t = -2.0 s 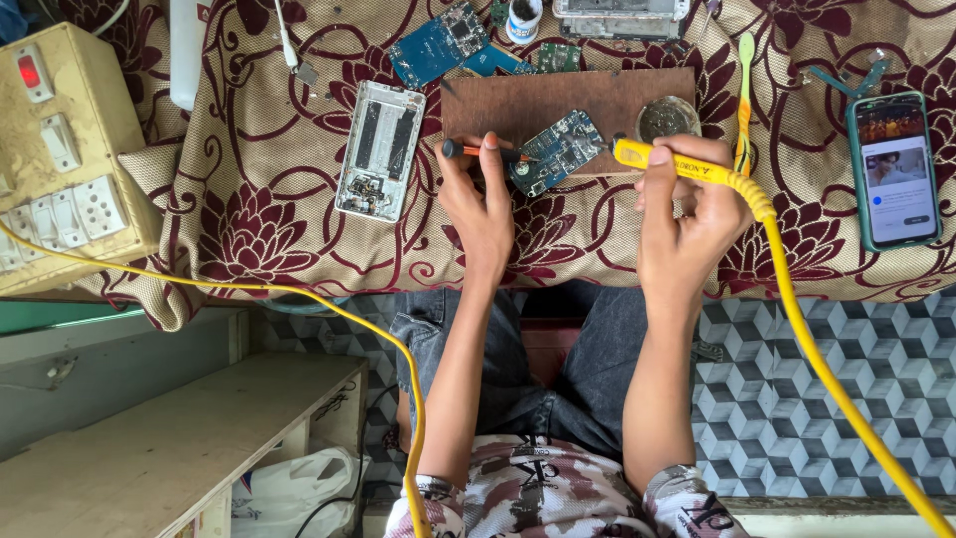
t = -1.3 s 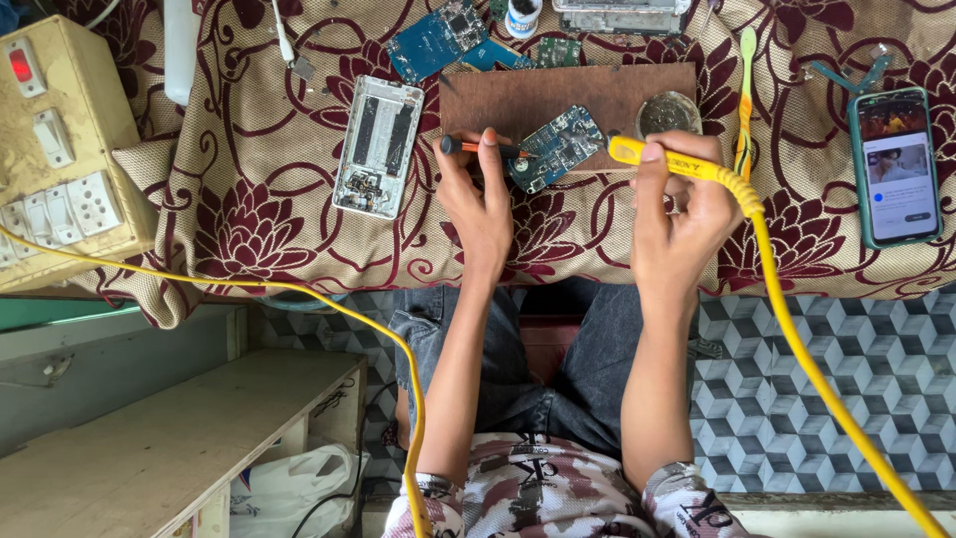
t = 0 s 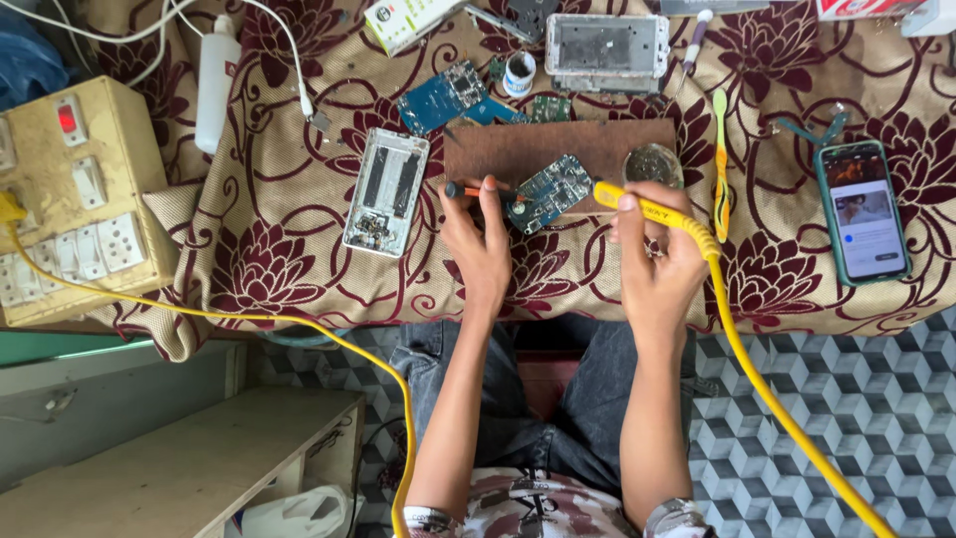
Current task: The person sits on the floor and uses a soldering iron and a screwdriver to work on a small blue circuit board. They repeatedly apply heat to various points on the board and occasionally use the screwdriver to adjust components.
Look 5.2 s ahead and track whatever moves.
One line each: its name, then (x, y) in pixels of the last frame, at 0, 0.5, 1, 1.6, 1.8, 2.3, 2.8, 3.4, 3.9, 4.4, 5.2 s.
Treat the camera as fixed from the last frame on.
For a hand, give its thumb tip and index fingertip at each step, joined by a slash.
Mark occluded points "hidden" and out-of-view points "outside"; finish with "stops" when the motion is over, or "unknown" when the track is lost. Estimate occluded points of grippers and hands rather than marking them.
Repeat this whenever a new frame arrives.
yellow soldering iron: (644, 206) (678, 206) (691, 204) (660, 194) (656, 196) (644, 197) (653, 194) stops
left hand: (485, 182)/(483, 189) (481, 178)/(479, 185) (486, 178)/(485, 174) stops
right hand: (626, 202)/(630, 192) (664, 200)/(671, 186) (675, 203)/(675, 185) (648, 193)/(649, 177) (646, 194)/(645, 179) (634, 195)/(633, 181) (641, 190)/(640, 176) (645, 189)/(640, 178) stops

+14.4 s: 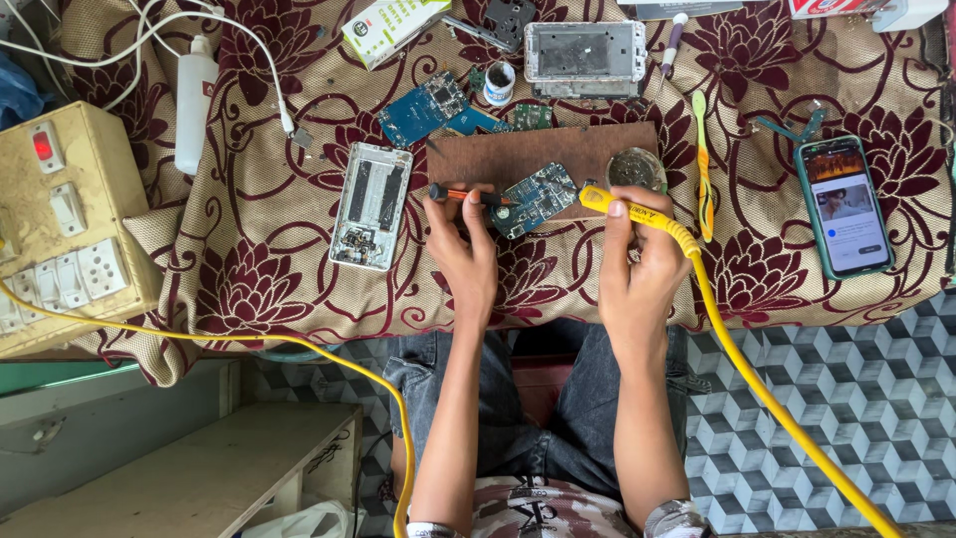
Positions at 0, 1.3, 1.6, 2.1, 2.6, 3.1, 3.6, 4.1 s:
yellow soldering iron: (624, 209) (627, 208) (634, 208) (641, 206) (660, 207) (677, 206) (651, 210) (629, 216)
right hand: (618, 206)/(616, 193) (621, 202)/(619, 194) (628, 204)/(625, 191) (638, 200)/(635, 191) (660, 205)/(657, 193) (678, 204)/(672, 190) (650, 207)/(647, 194) (629, 214)/(632, 201)

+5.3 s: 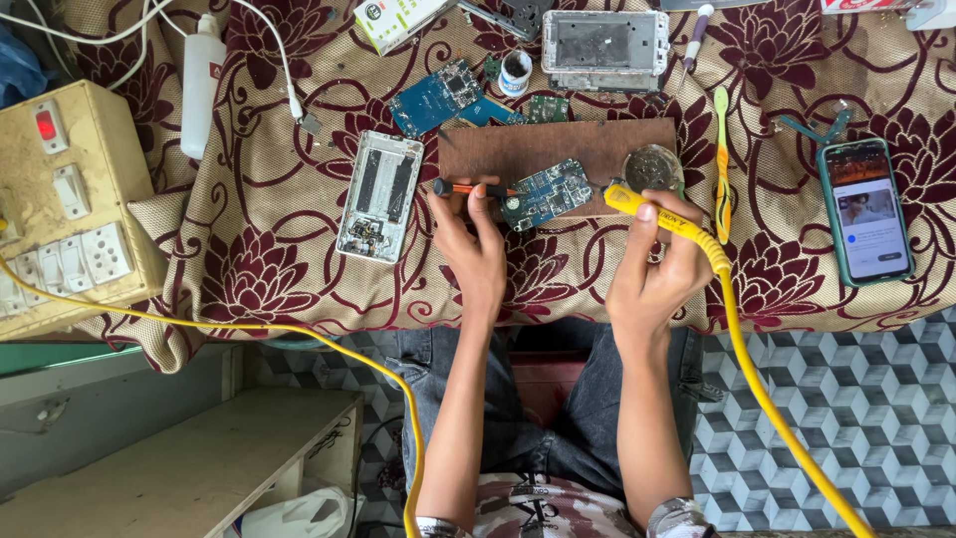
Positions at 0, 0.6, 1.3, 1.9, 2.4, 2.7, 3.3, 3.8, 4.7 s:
yellow soldering iron: (650, 211) (656, 204) (656, 203) (644, 208) (645, 210) (634, 212) (632, 219) (633, 220) (648, 224)
right hand: (650, 207)/(650, 195) (658, 200)/(656, 187) (656, 199)/(653, 188) (643, 205)/(638, 195) (645, 206)/(639, 196) (632, 212)/(630, 199) (630, 216)/(627, 202) (631, 216)/(628, 205) (648, 218)/(644, 207)

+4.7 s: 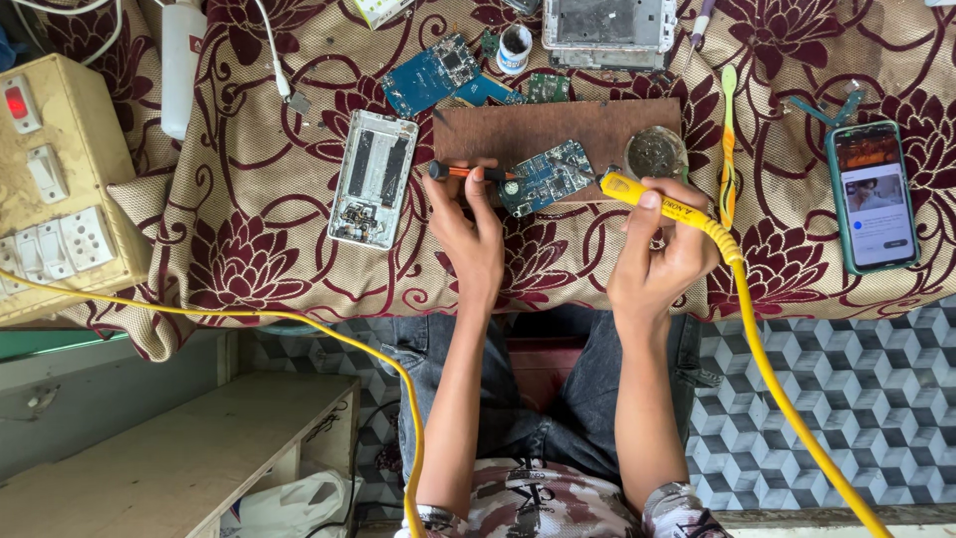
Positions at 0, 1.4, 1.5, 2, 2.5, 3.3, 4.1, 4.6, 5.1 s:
yellow soldering iron: (651, 200) (664, 202) (660, 202) (664, 205) (689, 210) (656, 227) (645, 224) (647, 221) (645, 213)
left hand: (474, 172)/(469, 166) (475, 172)/(470, 167) (474, 171)/(469, 167) (481, 176)/(474, 169) (464, 186)/(465, 180) (587, 379)/(593, 372) (590, 396)/(599, 374) (594, 399)/(606, 369) (611, 401)/(637, 363)
right hand: (652, 194)/(648, 183) (668, 194)/(662, 181) (662, 196)/(658, 184) (669, 199)/(662, 189) (700, 205)/(690, 195) (658, 215)/(650, 216) (647, 212)/(640, 207) (647, 208)/(643, 209) (648, 199)/(642, 198)

